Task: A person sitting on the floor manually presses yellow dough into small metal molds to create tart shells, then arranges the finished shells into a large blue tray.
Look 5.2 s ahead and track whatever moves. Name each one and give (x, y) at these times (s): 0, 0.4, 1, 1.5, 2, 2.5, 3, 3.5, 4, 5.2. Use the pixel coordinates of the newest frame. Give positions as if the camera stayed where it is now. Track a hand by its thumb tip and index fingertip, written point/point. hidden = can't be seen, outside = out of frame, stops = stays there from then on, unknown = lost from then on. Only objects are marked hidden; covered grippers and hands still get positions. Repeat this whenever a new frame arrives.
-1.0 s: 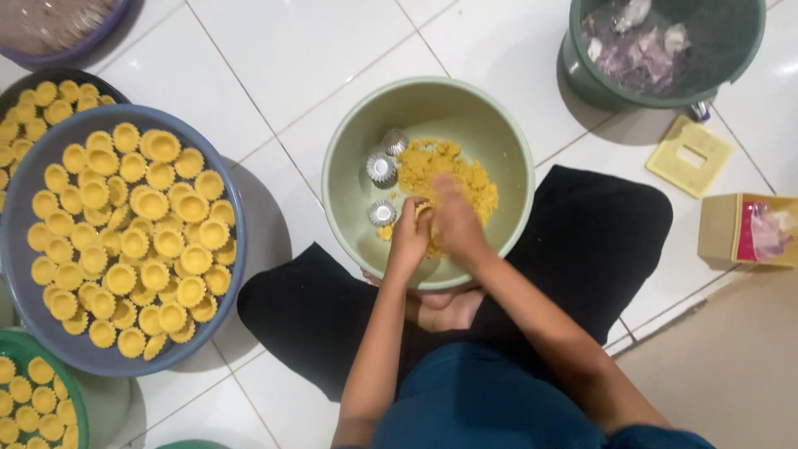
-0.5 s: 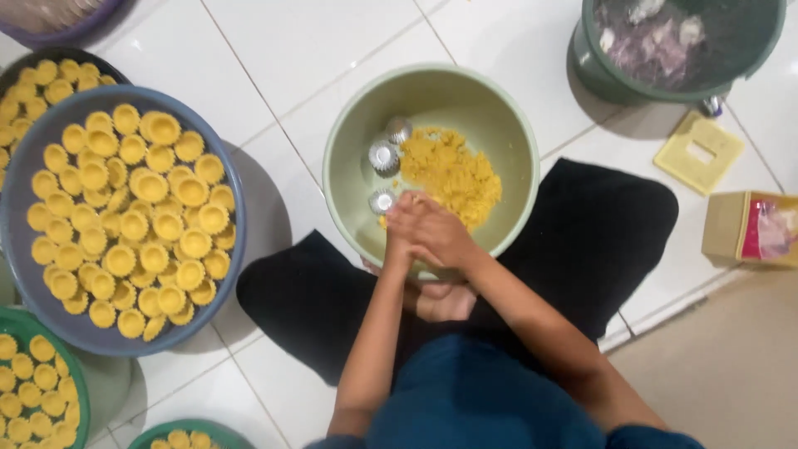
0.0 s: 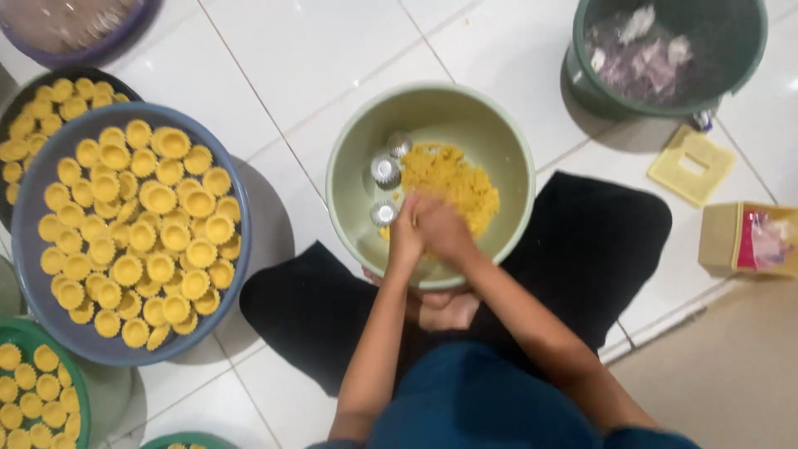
small metal tart mold lined with yellow dough: hidden hidden (417, 207) (422, 215) (428, 223) (430, 218) (421, 219) (415, 215) (352, 228) (30, 348)
left hand: (426, 215)/(421, 195) (427, 217)/(428, 219) (426, 206)/(420, 198) (402, 194)/(418, 198) (416, 201)/(430, 201) (414, 196)/(425, 194) (398, 189)/(417, 200) (420, 217)/(422, 196) (358, 224)/(349, 206) (72, 327)/(69, 330)
right hand: (421, 222)/(421, 220) (413, 252)/(412, 219) (427, 209)/(423, 173) (454, 176)/(444, 148) (422, 197)/(400, 185) (460, 169)/(437, 152) (430, 207)/(428, 198) (427, 208)/(425, 201) (409, 213)/(403, 191) (446, 256)/(451, 254)

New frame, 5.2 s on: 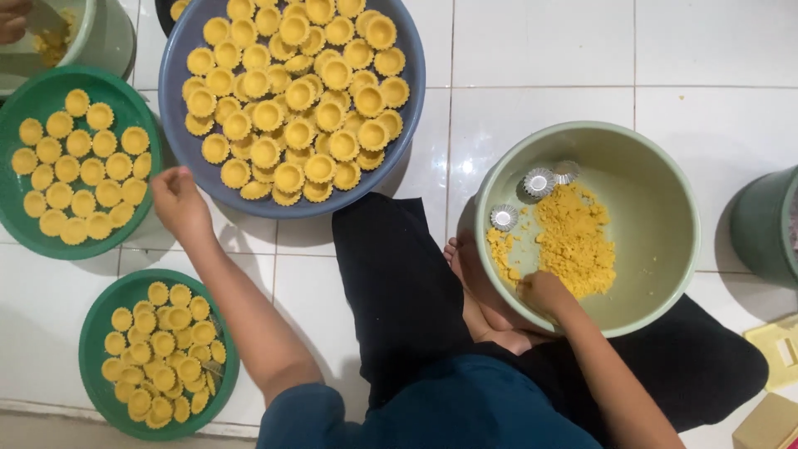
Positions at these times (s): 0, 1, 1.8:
left hand: (183, 166)/(178, 167) (520, 160)/(525, 149) (531, 162)/(525, 160)
right hand: (523, 290)/(524, 290) (543, 305)/(539, 297) (575, 286)/(567, 279)

